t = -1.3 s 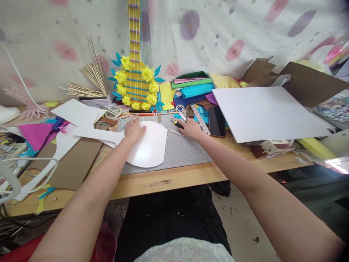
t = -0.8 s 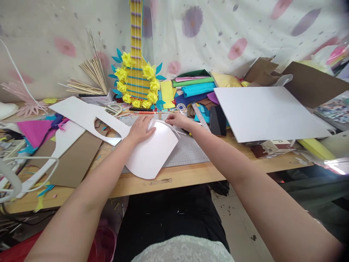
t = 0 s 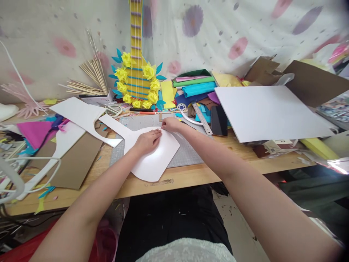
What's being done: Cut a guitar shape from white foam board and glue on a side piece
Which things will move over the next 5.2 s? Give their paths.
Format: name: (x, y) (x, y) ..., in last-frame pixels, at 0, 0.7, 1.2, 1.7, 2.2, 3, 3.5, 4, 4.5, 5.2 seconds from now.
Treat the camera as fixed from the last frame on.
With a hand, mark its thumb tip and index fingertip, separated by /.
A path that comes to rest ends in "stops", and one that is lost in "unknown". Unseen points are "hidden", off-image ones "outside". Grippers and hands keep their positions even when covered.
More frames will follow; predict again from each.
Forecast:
white foam board guitar cutout: (149, 151) (150, 151) (150, 151) (149, 153) (153, 157) (153, 125) (149, 140) (152, 146) (152, 145) (154, 147)
black and yellow utility knife: (189, 126) (189, 126) (189, 126) (189, 126) (189, 126) hidden hidden (189, 130) (188, 123) (149, 123)
thin curved white foam strip: (155, 128) (152, 123) (161, 119) (164, 120) stops
left hand: (159, 138)/(163, 135) (158, 137)/(163, 135) (150, 129)/(155, 125) (136, 129)/(135, 132) (143, 129)/(141, 133) (136, 117)/(133, 116) (136, 129)/(133, 125) (139, 134)/(137, 129) (135, 136)/(133, 126) (151, 137)/(142, 128)
right hand: (162, 127)/(163, 127) (164, 120)/(164, 117) (166, 117)/(165, 116) (161, 134)/(159, 131) (159, 137)/(159, 134) (172, 116)/(170, 112) (168, 130)/(167, 126) (181, 124)/(184, 117) (184, 120)/(186, 113) (145, 123)/(146, 122)

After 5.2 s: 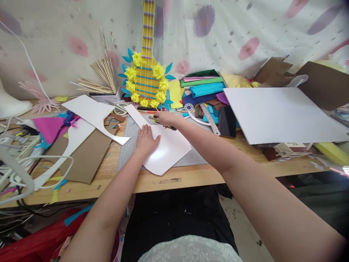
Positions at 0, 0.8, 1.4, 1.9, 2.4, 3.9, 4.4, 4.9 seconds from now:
black and yellow utility knife: (161, 121) (161, 119) (163, 119) (165, 119) (167, 119) (181, 119) (163, 120) (167, 117)
left hand: (159, 135)/(149, 127) (159, 136)/(151, 126) (159, 136)/(150, 127) (159, 135)/(152, 127) (159, 135)/(152, 128) (159, 136)/(155, 127) stops
right hand: (154, 121)/(154, 121) (162, 125)/(159, 124) unknown

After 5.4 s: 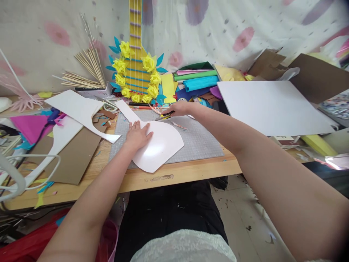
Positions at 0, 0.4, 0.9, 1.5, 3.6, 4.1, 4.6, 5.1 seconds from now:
white foam board guitar cutout: (155, 143) (151, 139) (152, 139) (155, 107) (156, 138) (159, 144) (159, 136) (157, 139)
black and yellow utility knife: (168, 115) (185, 115) (185, 118) hidden (194, 121) stops
left hand: (152, 132)/(148, 124) (146, 124)/(145, 118) (146, 123)/(148, 116) (130, 101)/(123, 92) (135, 113)/(143, 119) (141, 122)/(139, 129) (134, 120)/(134, 125) (143, 119)/(144, 118)
right hand: (171, 117)/(162, 114) (185, 117)/(177, 109) (182, 121)/(179, 115) (177, 113)/(178, 110) (168, 128)/(165, 124) (172, 125)/(170, 130) (177, 121)/(173, 124) (178, 118)/(169, 123)

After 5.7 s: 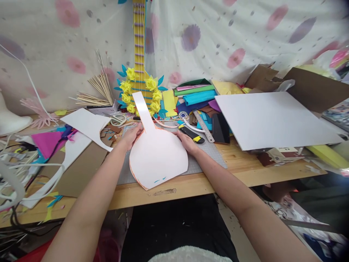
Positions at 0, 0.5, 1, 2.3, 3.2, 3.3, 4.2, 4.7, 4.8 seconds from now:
white foam board guitar cutout: (156, 151) (158, 156) (160, 158) (164, 158) stops
black and yellow utility knife: (191, 135) (186, 131) (186, 130) (155, 139) (160, 135) (160, 135) (164, 133) (167, 133) (172, 132)
left hand: (142, 123)/(146, 130) (148, 135)/(146, 136) (143, 137)/(143, 139) (156, 144)/(146, 136) stops
right hand: (176, 130)/(167, 134) (187, 125)/(184, 127) (185, 133)/(186, 127) (159, 136)/(151, 134) (165, 135)/(156, 133) unknown

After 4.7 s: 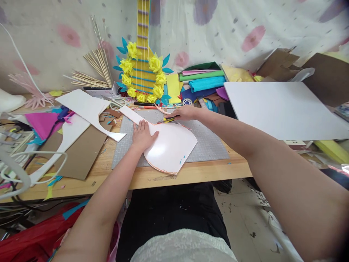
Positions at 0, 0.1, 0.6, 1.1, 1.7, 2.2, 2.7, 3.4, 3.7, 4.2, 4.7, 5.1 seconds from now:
black and yellow utility knife: (171, 119) (175, 119) (163, 117) (159, 120) (160, 116) (155, 119) (159, 121) (163, 120) (164, 119) (166, 116) (169, 117) (172, 117)
right hand: (176, 119)/(167, 116) (180, 119)/(171, 116) (164, 119)/(159, 115) (162, 122)/(156, 120) (163, 120)/(159, 118) (157, 121)/(154, 119) (163, 124)/(158, 121) (167, 122)/(159, 120) (168, 121)/(160, 119) (171, 117)/(162, 116) (173, 117)/(165, 115) (175, 117)/(167, 115)

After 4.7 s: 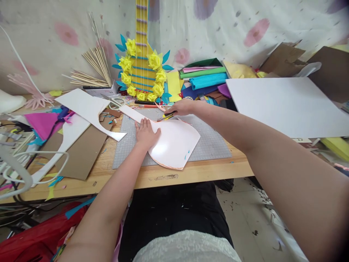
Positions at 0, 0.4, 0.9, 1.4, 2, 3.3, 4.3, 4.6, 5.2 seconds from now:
white foam board guitar cutout: (169, 141) (169, 141) (169, 142) (166, 142) hidden (167, 142) (166, 145) (164, 146) (159, 146)
black and yellow utility knife: (170, 116) (172, 115) (176, 111) (159, 114) (159, 117) (169, 114) (183, 109) (181, 114) (189, 118)
right hand: (174, 115)/(165, 113) (176, 115)/(168, 113) (178, 113)/(171, 109) (161, 117)/(156, 112) (164, 120)/(158, 118) (174, 115)/(164, 113) (183, 112)/(178, 106) (178, 116)/(176, 110) (156, 117)/(158, 121)

